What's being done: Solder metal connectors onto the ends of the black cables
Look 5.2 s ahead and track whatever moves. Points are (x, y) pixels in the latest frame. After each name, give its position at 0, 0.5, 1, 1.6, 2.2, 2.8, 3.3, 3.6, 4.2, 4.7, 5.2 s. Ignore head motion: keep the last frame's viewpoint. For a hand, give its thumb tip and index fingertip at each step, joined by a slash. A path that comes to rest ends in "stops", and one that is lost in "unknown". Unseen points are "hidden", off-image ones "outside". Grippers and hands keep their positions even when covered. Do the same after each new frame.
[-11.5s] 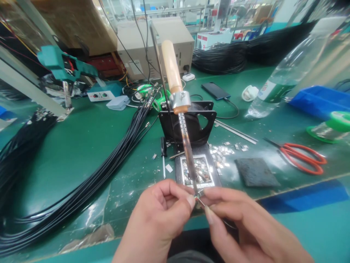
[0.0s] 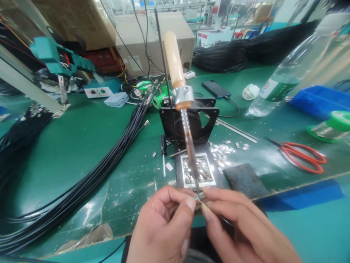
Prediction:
thin piece of solder wire: (201, 202) (226, 199) (224, 199) (225, 199) (225, 199) (224, 203) (224, 204) (223, 203) (223, 201) stops
left hand: (193, 197)/(189, 211) (195, 194)/(192, 210) (195, 193)/(192, 210) (196, 192)/(192, 207) (199, 195)/(192, 211) (200, 192)/(193, 207) (197, 200)/(193, 210) (197, 199)/(194, 211) (197, 194)/(194, 206) (198, 193)/(195, 205) (198, 196)/(194, 208)
right hand: (209, 213)/(205, 213) (210, 191)/(208, 203) (204, 192)/(208, 203) (204, 193)/(208, 204) (204, 189)/(207, 204) (206, 194)/(208, 208) (207, 197)/(210, 208) (207, 199)/(208, 206) (207, 196)/(209, 207) (207, 192)/(210, 204) (207, 191)/(210, 204)

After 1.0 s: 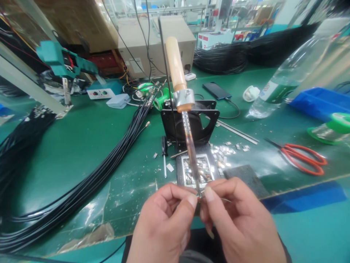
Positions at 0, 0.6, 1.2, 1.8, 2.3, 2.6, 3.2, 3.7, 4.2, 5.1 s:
left hand: (196, 194)/(193, 210) (197, 193)/(193, 208) (200, 195)/(193, 211) (200, 193)/(193, 207) (198, 200)/(193, 211) (198, 200)/(195, 212) (198, 194)/(195, 206) stops
right hand: (205, 193)/(208, 204) (205, 194)/(209, 205) (204, 190)/(208, 204) (207, 194)/(209, 209) (207, 198)/(210, 208) (207, 199)/(209, 207) (207, 197)/(209, 207) (207, 193)/(210, 204) stops

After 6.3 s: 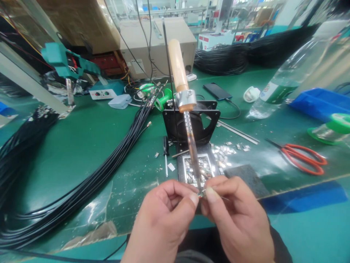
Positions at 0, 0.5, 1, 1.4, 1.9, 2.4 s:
left hand: (200, 193)/(197, 205) (203, 196)/(199, 209) (206, 186)/(200, 197) (200, 195)/(198, 209) (201, 191)/(198, 204) (205, 182)/(198, 190)

